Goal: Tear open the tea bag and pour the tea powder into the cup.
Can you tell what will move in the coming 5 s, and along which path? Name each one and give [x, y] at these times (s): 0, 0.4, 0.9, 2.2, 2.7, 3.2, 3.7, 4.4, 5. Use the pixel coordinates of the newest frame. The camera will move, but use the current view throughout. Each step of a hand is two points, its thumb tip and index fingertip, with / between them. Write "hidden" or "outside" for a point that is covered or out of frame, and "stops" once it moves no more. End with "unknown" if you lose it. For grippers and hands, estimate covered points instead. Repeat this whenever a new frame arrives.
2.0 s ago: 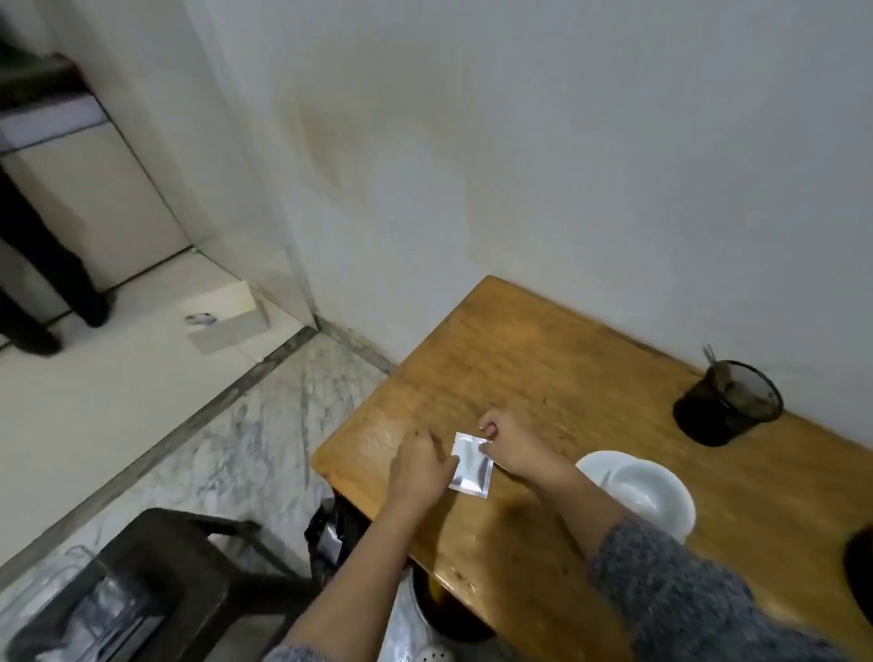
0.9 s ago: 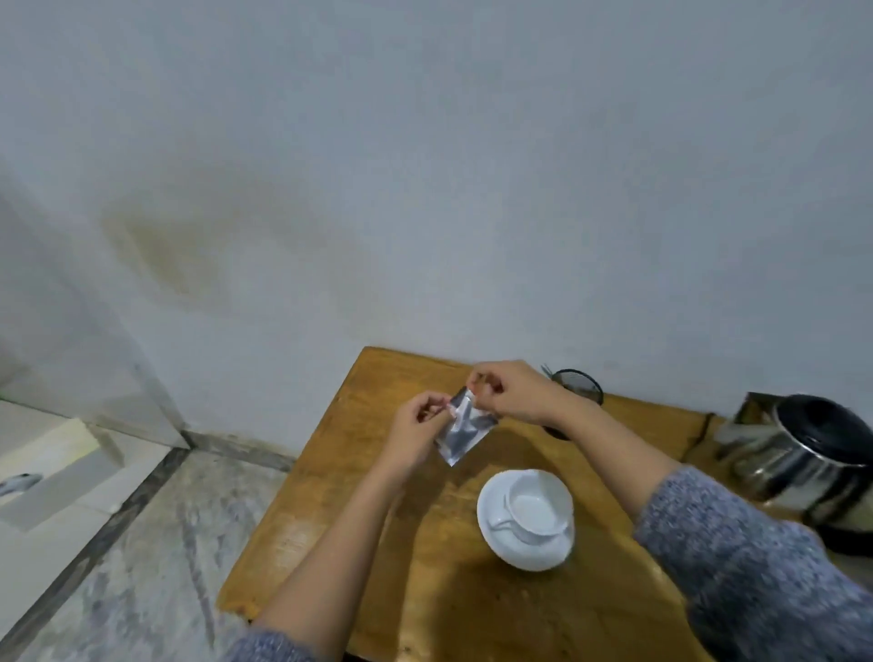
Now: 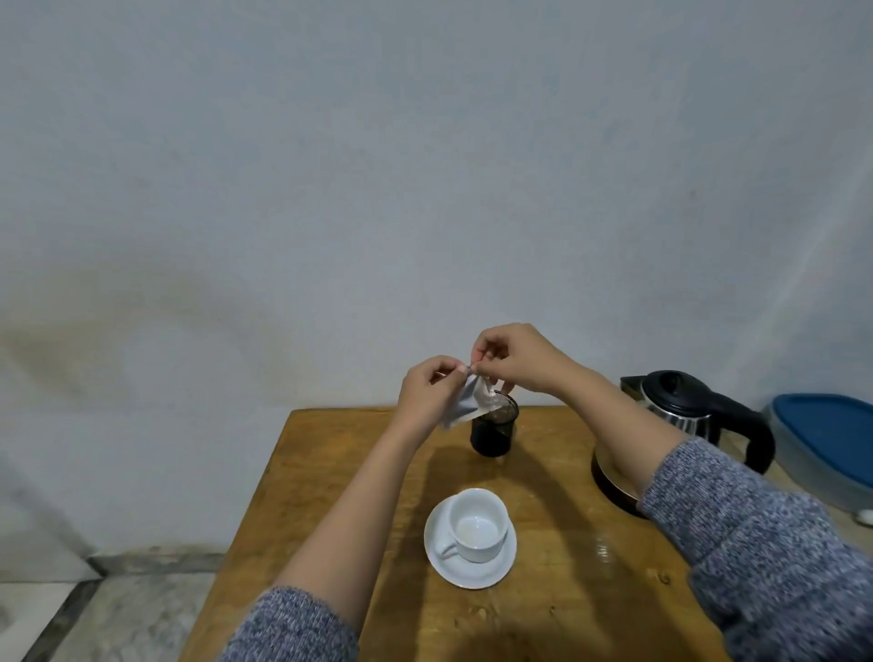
silver foil tea sachet: [472, 400] [447, 406] [336, 411] [342, 464] [481, 433] [510, 481] [490, 501] [479, 501] [468, 500]
left hand: [464, 369]/[469, 373] [446, 377]/[453, 384] [326, 382]/[334, 386] [334, 443]/[339, 445] [464, 422]/[466, 424] [494, 475]/[505, 448] [476, 487]/[480, 489] [466, 500]/[471, 489] [459, 495]/[461, 497]
right hand: [478, 369]/[475, 369] [451, 375]/[442, 377] [381, 437]/[382, 439] [357, 502]/[360, 480] [494, 440]/[499, 438] [523, 479]/[523, 472] [495, 486]/[490, 481] [490, 492]/[493, 502] [478, 501]/[478, 502]

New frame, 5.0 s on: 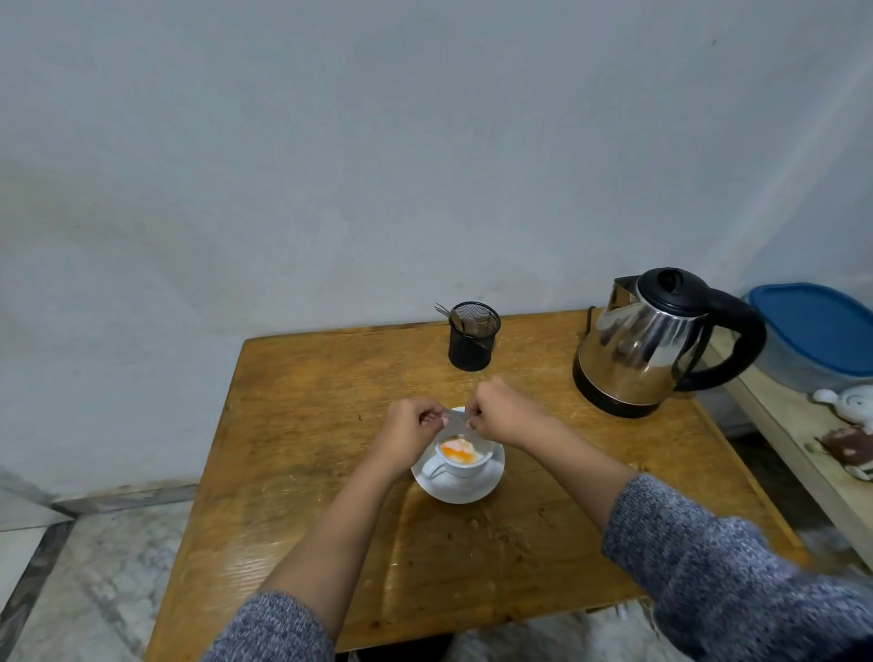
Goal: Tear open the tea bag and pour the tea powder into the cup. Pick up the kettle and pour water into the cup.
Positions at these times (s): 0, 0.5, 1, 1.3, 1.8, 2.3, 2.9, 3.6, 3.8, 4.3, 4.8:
silver foil tea sachet: [457, 424] [459, 427] [460, 422] [433, 420] [344, 500] [341, 516] [353, 500] [333, 523] stops
left hand: [445, 419]/[447, 420] [447, 423]/[449, 424] [446, 416]/[447, 418] [413, 416]/[423, 413] [315, 504]/[327, 509] [326, 534]/[326, 505] [355, 503]/[350, 484] [436, 456]/[443, 456] [436, 459]/[440, 451] [436, 455]/[438, 447] [454, 458]/[455, 447]
right hand: [466, 423]/[466, 423] [471, 424]/[474, 432] [473, 423]/[480, 428] [456, 413]/[451, 428] [365, 488]/[361, 474] [351, 522]/[345, 503] [440, 410]/[431, 393] [765, 314]/[738, 320] [763, 319]/[727, 327] [752, 339]/[739, 347] [753, 322]/[734, 329]

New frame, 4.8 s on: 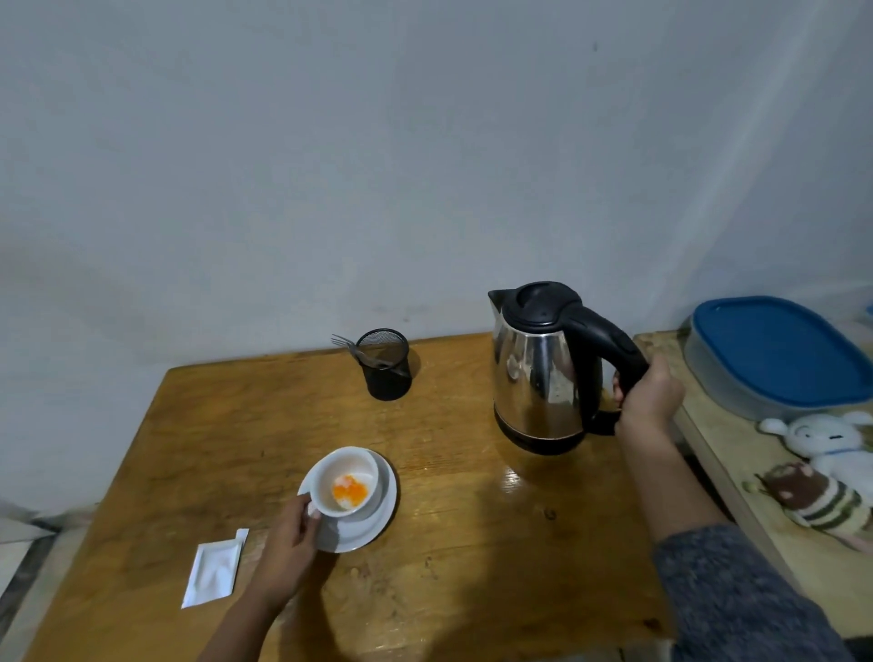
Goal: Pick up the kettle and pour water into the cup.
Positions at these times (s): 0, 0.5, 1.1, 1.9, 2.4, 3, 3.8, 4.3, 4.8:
steel electric kettle with black handle: [546, 369] [502, 391] [447, 462] [441, 487] [439, 493] [441, 494] [450, 492] [454, 495] [457, 495]
left hand: [322, 506]/[328, 494] [308, 506]/[319, 491] [300, 501]/[314, 486] stops
right hand: [647, 357]/[629, 364] [605, 358]/[593, 377] [509, 404]/[506, 442] [487, 412]/[483, 459] [476, 417]/[475, 464] [478, 416]/[475, 464] [482, 408]/[481, 454] stops

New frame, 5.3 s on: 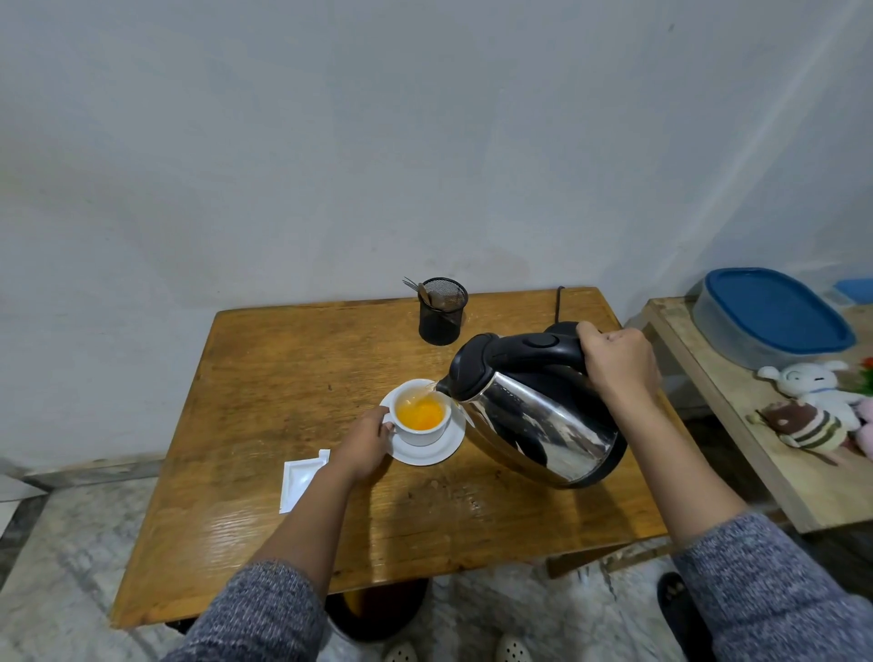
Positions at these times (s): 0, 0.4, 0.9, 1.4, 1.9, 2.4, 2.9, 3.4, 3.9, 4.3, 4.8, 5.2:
steel electric kettle with black handle: [536, 410] [536, 407] [539, 411] [537, 411] [535, 408] [539, 408] [545, 401] [568, 373] [619, 327] [620, 318] [597, 317] [597, 319]
right hand: [583, 324]/[591, 362] [586, 324]/[595, 360] [590, 327]/[597, 364] [588, 328]/[597, 366] [587, 327]/[594, 365] [588, 325]/[597, 362] [607, 329]/[614, 365] [677, 337]/[657, 357] [733, 315]/[719, 323] [720, 311]/[713, 316] [688, 315]/[692, 324] [697, 313]/[689, 322]

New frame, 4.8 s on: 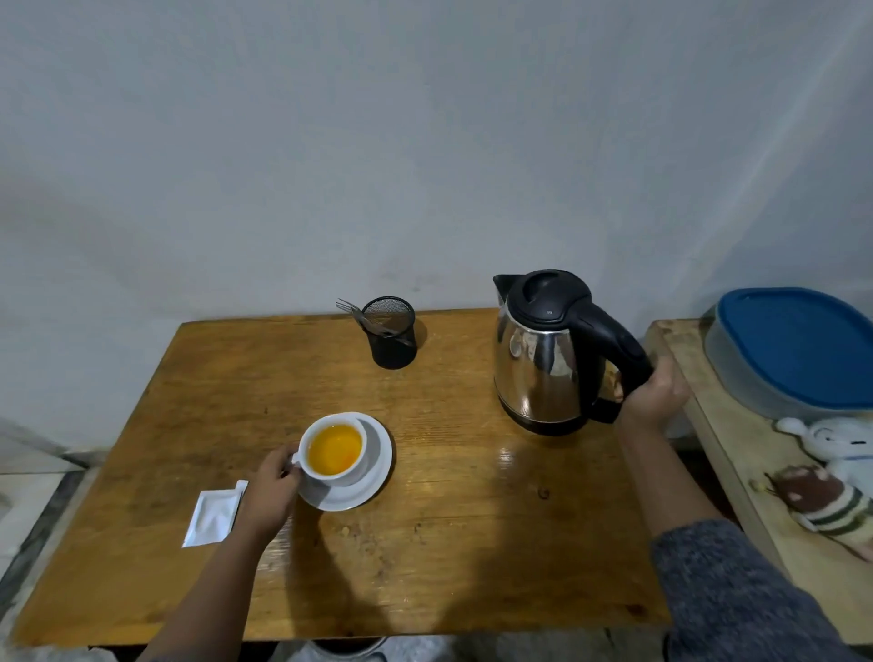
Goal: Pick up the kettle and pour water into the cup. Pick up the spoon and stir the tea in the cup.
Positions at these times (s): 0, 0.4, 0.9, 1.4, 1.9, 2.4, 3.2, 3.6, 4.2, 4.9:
steel electric kettle with black handle: [548, 354] [551, 354] [565, 349] [568, 352] stops
metal spoon: hidden hidden hidden hidden hidden hidden [383, 298] [390, 300] [318, 351] [330, 445]
right hand: [651, 361]/[647, 376] [662, 360]/[650, 371] [674, 365]/[662, 367] [682, 371]/[665, 370] [644, 295]/[638, 291] [396, 319]/[381, 322] [381, 322]/[388, 326] [383, 319]/[388, 325] [333, 375]/[346, 382] [359, 426]/[365, 423]

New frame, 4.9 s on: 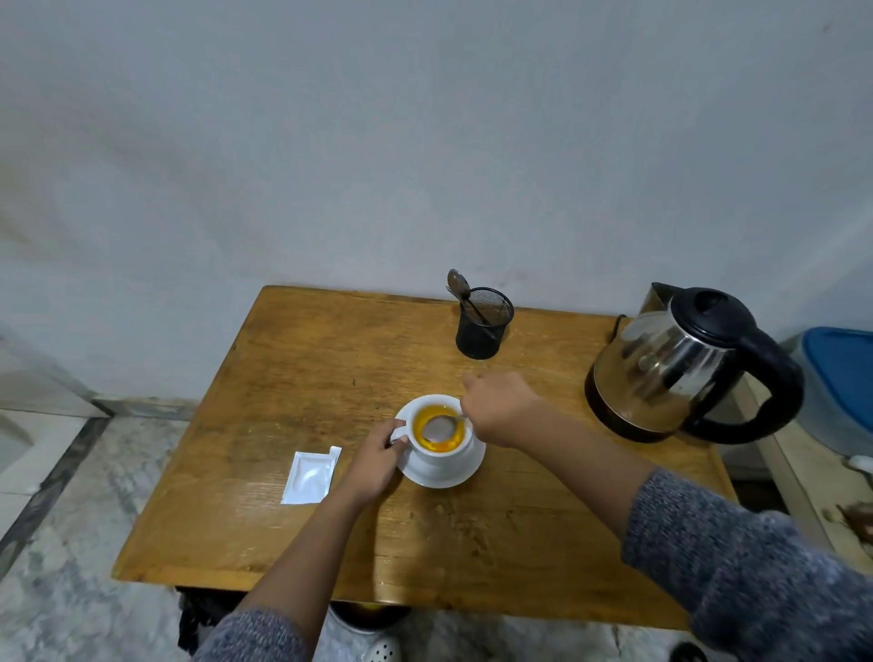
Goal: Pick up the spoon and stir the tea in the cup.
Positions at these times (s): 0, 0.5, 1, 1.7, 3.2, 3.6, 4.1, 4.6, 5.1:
metal spoon: [447, 424] [445, 417] [447, 434] [446, 427] [440, 420] [423, 420] [434, 430] [442, 417] [433, 417]
right hand: [482, 409]/[482, 408] [451, 391]/[451, 399] [456, 414]/[449, 419] [445, 404]/[443, 405] [441, 400]/[440, 401] [428, 408]/[427, 414] [441, 410]/[439, 412] [447, 395]/[445, 397] [451, 410]/[442, 409]

